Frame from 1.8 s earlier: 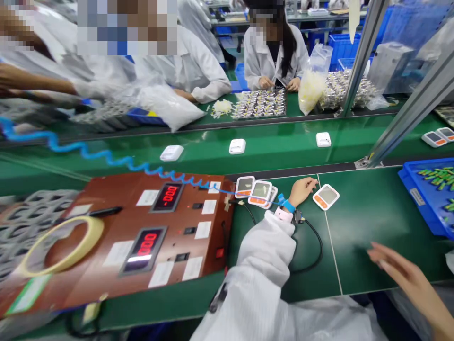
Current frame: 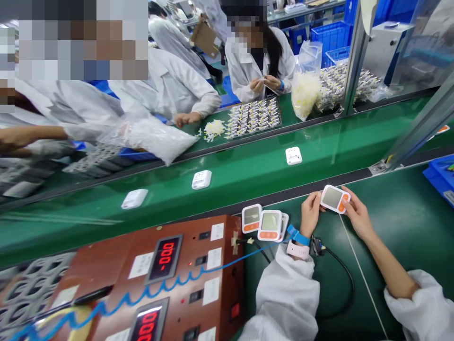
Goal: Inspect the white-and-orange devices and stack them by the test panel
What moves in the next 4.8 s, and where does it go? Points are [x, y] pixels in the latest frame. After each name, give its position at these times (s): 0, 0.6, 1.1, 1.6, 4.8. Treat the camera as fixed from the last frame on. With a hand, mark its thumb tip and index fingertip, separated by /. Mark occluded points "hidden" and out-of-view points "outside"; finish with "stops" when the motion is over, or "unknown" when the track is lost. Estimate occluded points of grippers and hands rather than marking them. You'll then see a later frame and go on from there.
white-and-orange digital timer: [335, 199] [336, 199] [340, 185] [326, 145] [20, 242]
left hand: [321, 193]/[327, 195] [322, 193]/[326, 194] [320, 192]/[322, 187] [319, 191]/[319, 186] [324, 165]/[319, 162]
right hand: [343, 200]/[342, 187] [343, 200]/[342, 188] [347, 183]/[345, 175] [322, 153]/[313, 146] [341, 220]/[342, 198]

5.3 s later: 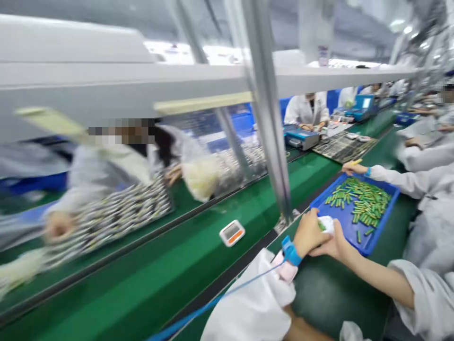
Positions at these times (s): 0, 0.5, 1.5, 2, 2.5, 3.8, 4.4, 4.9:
white-and-orange digital timer: [326, 225] [394, 191] hidden hidden hidden hidden hidden hidden
white-and-orange digital timer: [261, 294] [270, 272] [253, 290] [214, 336] [224, 324] [342, 214] stops
white-and-orange digital timer: [232, 233] [226, 238] [213, 331] outside outside outside outside outside
left hand: [332, 234]/[325, 211] [258, 238]/[250, 237] [248, 315]/[227, 286] [252, 326]/[236, 298] [247, 323]/[228, 297] [213, 318]/[201, 297] [209, 322]/[223, 301] [210, 322]/[220, 306]
right hand: [326, 228]/[319, 232] [297, 251]/[300, 237] [259, 290]/[266, 258] [222, 336]/[232, 292] [230, 327]/[240, 287] [266, 290]/[263, 272] [243, 293]/[239, 284] [242, 295]/[240, 286]

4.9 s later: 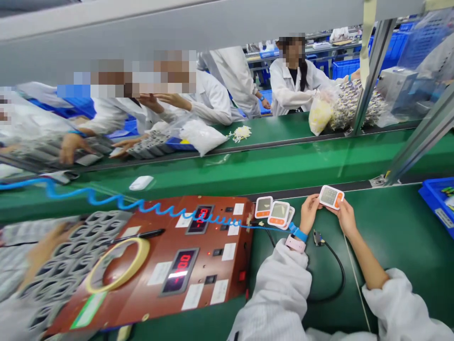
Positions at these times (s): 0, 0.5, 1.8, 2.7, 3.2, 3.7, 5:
white-and-orange digital timer: [331, 197] [329, 192] [408, 137] stops
left hand: [320, 198]/[321, 196] [320, 198]/[320, 196] [320, 199]/[323, 199] [320, 199]/[322, 199] [320, 199]/[322, 199] [320, 200]/[320, 203] [323, 203]/[323, 211]

